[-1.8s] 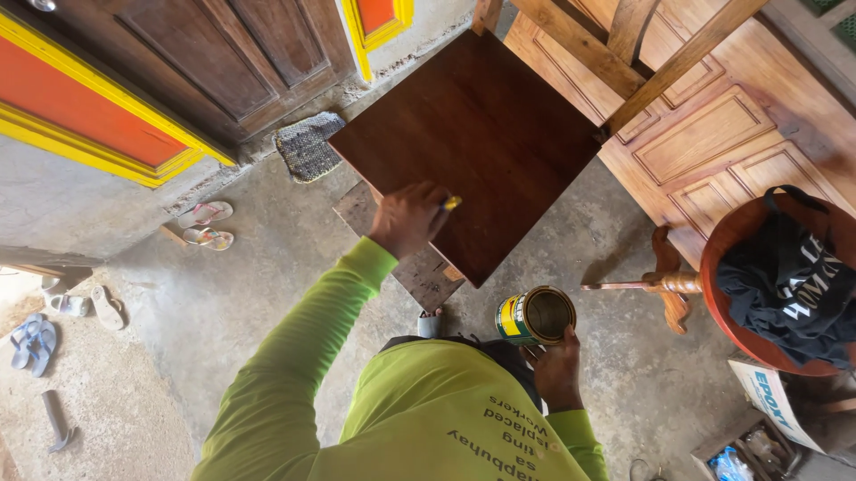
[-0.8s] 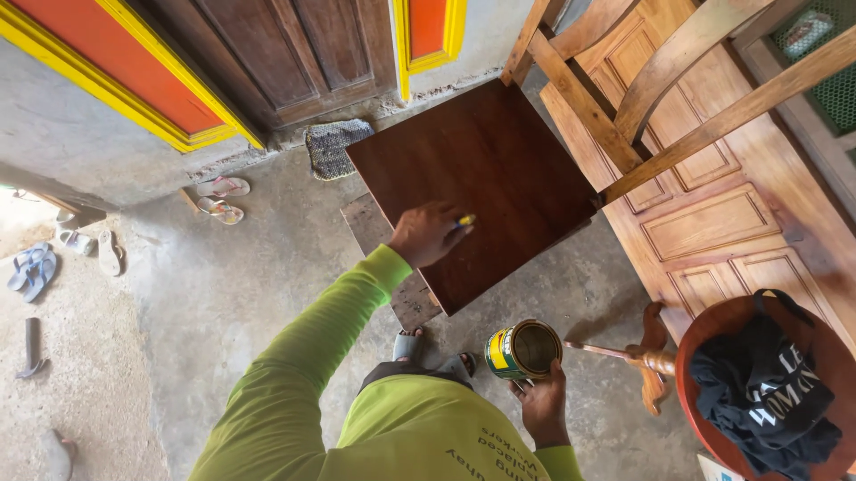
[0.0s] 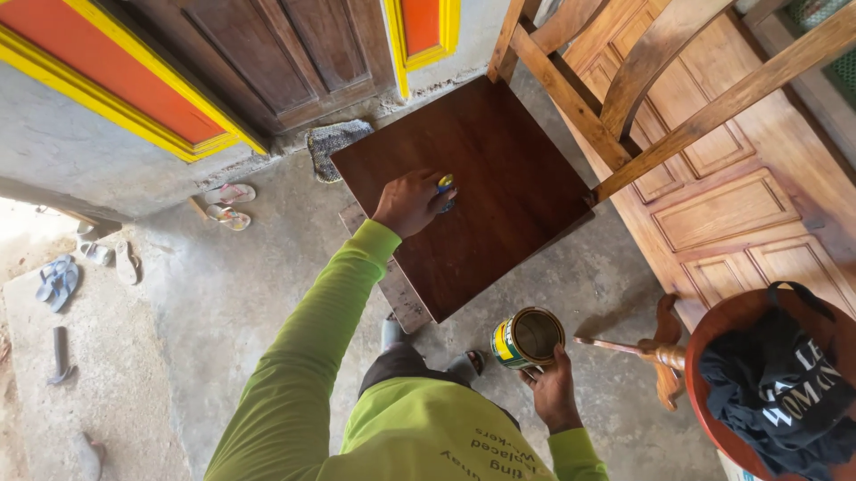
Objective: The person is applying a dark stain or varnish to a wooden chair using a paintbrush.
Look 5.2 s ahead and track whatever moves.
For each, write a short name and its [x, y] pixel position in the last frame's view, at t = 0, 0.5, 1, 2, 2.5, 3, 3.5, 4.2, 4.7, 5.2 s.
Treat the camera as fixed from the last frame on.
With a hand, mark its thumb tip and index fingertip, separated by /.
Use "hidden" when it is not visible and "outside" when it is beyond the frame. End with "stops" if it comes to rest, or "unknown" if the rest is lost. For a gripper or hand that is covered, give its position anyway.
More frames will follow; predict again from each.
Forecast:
paintbrush with blue and yellow handle: [445, 194] [472, 238] [483, 364] [479, 344] [490, 351] [506, 346] [462, 255] [472, 194] [468, 184] [514, 191]
open green and yellow can of stain: [528, 338] [527, 336] [512, 358] [502, 356] [506, 344] [517, 335] [519, 320] [504, 345] [511, 347] [505, 343]
left hand: [453, 193]/[446, 188] [485, 249]/[478, 243] [478, 361]/[495, 360] [480, 353]/[492, 346] [484, 355]/[493, 352] [498, 356]/[508, 348] [468, 266]/[473, 261] [470, 194]/[467, 186] [479, 192]/[473, 190] [508, 194]/[510, 183]
right hand: [561, 349]/[540, 339] [554, 358]/[535, 341] [515, 379]/[522, 353] [508, 374]/[525, 354] [514, 361]/[533, 337] [531, 348]/[543, 320] [541, 334]/[543, 313] [521, 368]/[526, 351] stops

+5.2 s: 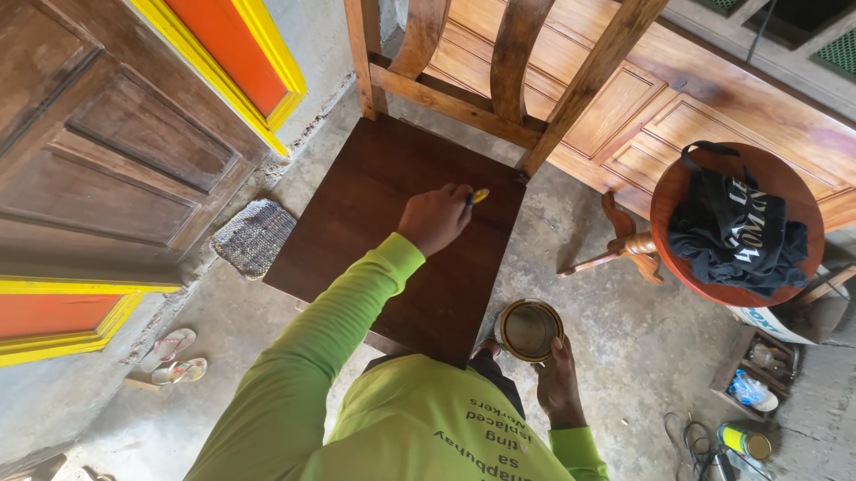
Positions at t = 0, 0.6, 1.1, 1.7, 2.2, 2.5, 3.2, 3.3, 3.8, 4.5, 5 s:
paintbrush with blue and yellow handle: [471, 200] [423, 166] [507, 209] [428, 161] [486, 156] [469, 147] [484, 143] [481, 139] [488, 138] [466, 115] [501, 150]
left hand: [467, 206]/[463, 195] [431, 166]/[427, 158] [498, 214]/[494, 204] [437, 163]/[431, 159] [483, 161]/[476, 156] [480, 146]/[467, 146] [495, 142]/[484, 145] [493, 137]/[481, 141] [499, 134]/[485, 139] [466, 123]/[457, 123] [511, 152]/[497, 154]

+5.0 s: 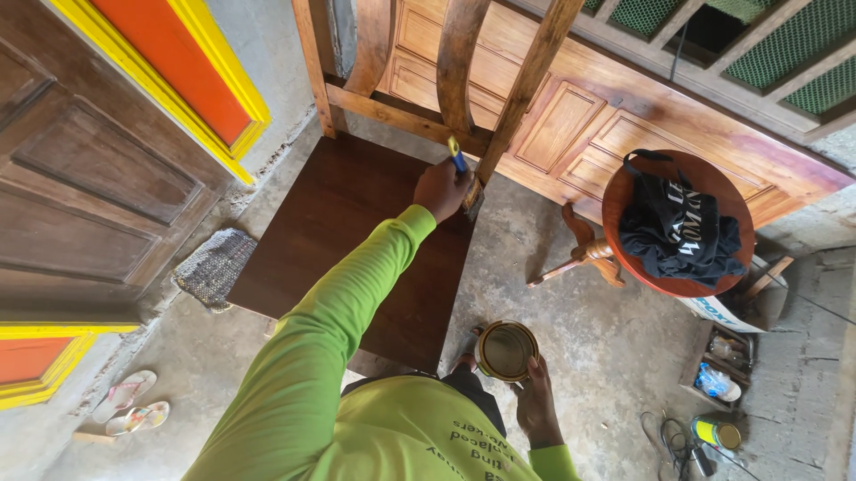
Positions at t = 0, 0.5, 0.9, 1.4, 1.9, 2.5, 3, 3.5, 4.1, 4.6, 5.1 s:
paintbrush with blue and yellow handle: [463, 171] [459, 173] [470, 178] [432, 193] [432, 220] [357, 208] [404, 237] [357, 210] [393, 194] [361, 179] [392, 181]
open green and yellow can of stain: [506, 350] [503, 353] [508, 352] [509, 340] [504, 317] [492, 347] [485, 380] [487, 384] [488, 378] [487, 384] [480, 403]
left hand: [471, 172]/[460, 174] [467, 170]/[456, 172] [456, 182]/[455, 177] [442, 190]/[431, 193] [424, 220]/[425, 206] [367, 206]/[361, 206] [408, 239]/[406, 228] [365, 207]/[361, 202] [393, 199]/[388, 187] [370, 178]/[362, 170] [390, 189]/[383, 177]
right hand: [533, 361]/[525, 346] [530, 363]/[523, 349] [535, 364]/[527, 352] [537, 346]/[528, 335] [529, 320]/[520, 307] [516, 363]/[510, 350] [506, 398]/[505, 382] [506, 405]/[505, 386] [507, 400]/[506, 382] [509, 412]/[500, 385] [504, 428]/[486, 399]

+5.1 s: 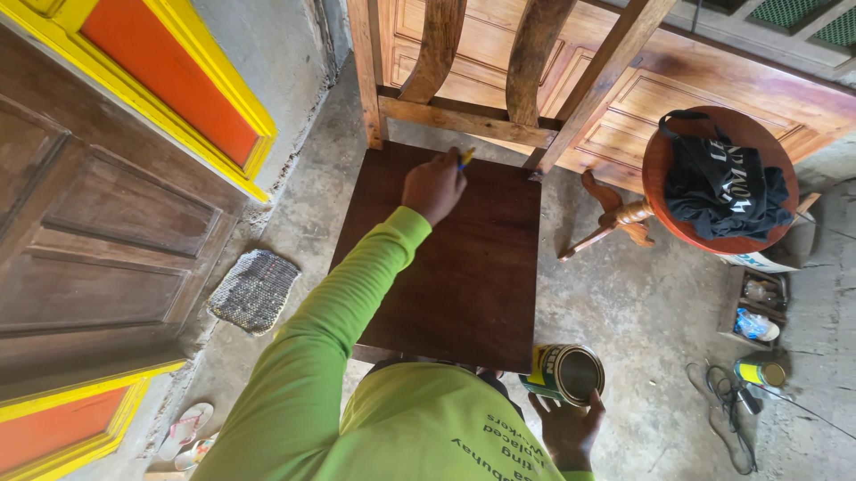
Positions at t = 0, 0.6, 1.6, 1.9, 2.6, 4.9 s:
paintbrush with blue and yellow handle: [461, 163] [437, 163] [447, 139] [458, 148] [437, 140] [472, 158]
open green and yellow can of stain: [564, 373] [569, 368] [569, 367] [566, 365] [563, 363] [583, 373]
left hand: [460, 171]/[452, 159] [442, 156]/[433, 151] [443, 147]/[435, 128] [453, 155]/[450, 141] [424, 143]/[425, 126] [478, 163]/[478, 158]
right hand: [598, 394]/[568, 369] [603, 387]/[561, 364] [603, 387]/[565, 363] [598, 384]/[562, 362] [596, 381]/[557, 361] [618, 412]/[582, 393]

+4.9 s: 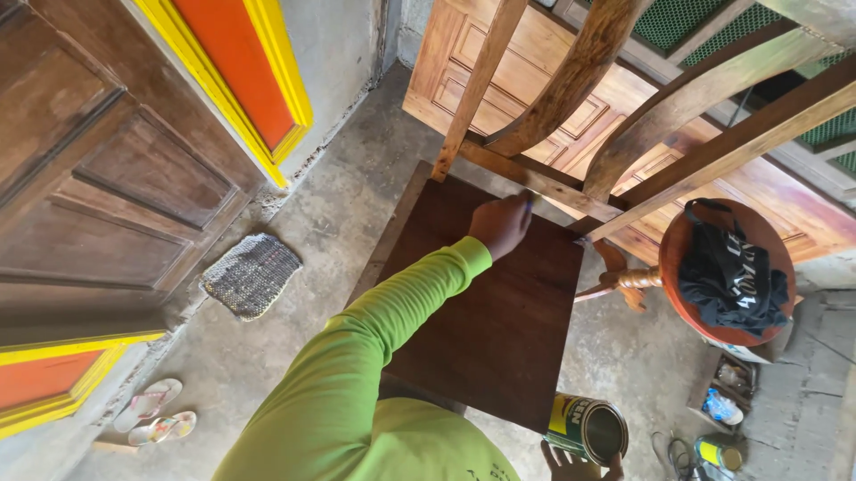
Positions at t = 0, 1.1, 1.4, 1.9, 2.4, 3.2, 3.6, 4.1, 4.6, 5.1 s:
paintbrush with blue and yellow handle: [527, 203] [515, 191] [487, 170] [522, 209] [443, 166] [451, 157] [441, 155] [465, 158] [446, 161] [500, 201]
open green and yellow can of stain: [587, 429] [592, 370] [593, 372] [591, 374] [602, 385] [609, 392] stops
left hand: [532, 209]/[532, 204] [528, 192]/[516, 186] [495, 173]/[488, 163] [519, 215]/[514, 207] [453, 169]/[441, 162] [457, 159]/[447, 151] [451, 151]/[443, 140] [472, 165]/[462, 155] [449, 163]/[441, 155] [511, 199]/[499, 195]
right hand: [619, 477]/[582, 448] [632, 389]/[594, 366] [634, 389]/[593, 366] [632, 397]/[588, 372] [637, 408]/[597, 378] [641, 422]/[602, 388] [644, 424]/[603, 387] [643, 422]/[604, 386] [643, 422]/[604, 389] [644, 419]/[606, 382]

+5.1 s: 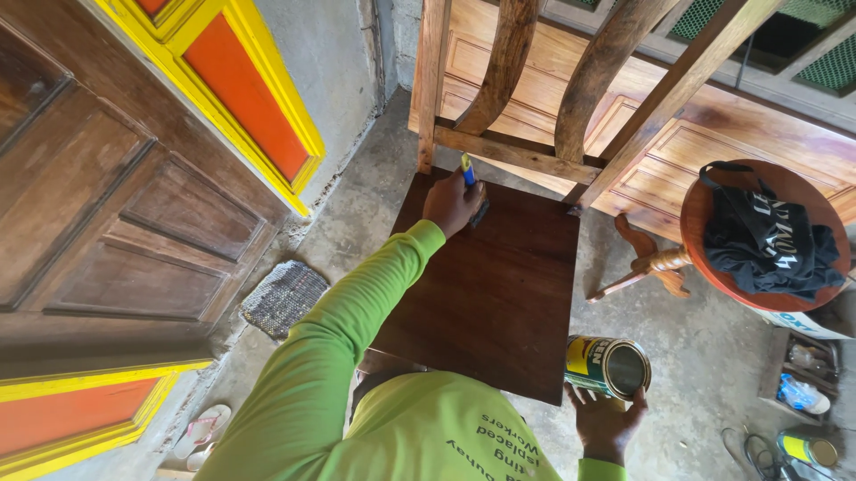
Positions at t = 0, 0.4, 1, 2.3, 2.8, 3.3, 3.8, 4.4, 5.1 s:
paintbrush with blue and yellow handle: [472, 187] [426, 166] [492, 194] [492, 213] [471, 205] [450, 211] [486, 242] [393, 228] [433, 264]
open green and yellow can of stain: [607, 367] [608, 370] [603, 361] [600, 367] [601, 370] [599, 372] [595, 362] [581, 353] [574, 344]
left hand: [481, 183]/[472, 181] [434, 165]/[422, 154] [494, 197]/[490, 188] [502, 209]/[495, 210] [467, 209]/[460, 202] [461, 211]/[452, 213] [485, 243]/[480, 235] [400, 224]/[391, 223] [444, 264]/[440, 262]
right hand: [643, 392]/[608, 362] [644, 393]/[609, 369] [638, 384]/[601, 358] [636, 389]/[598, 363] [636, 392]/[598, 367] [635, 394]/[597, 368] [628, 384]/[592, 360] [614, 368]/[577, 353] [609, 356]/[572, 343]

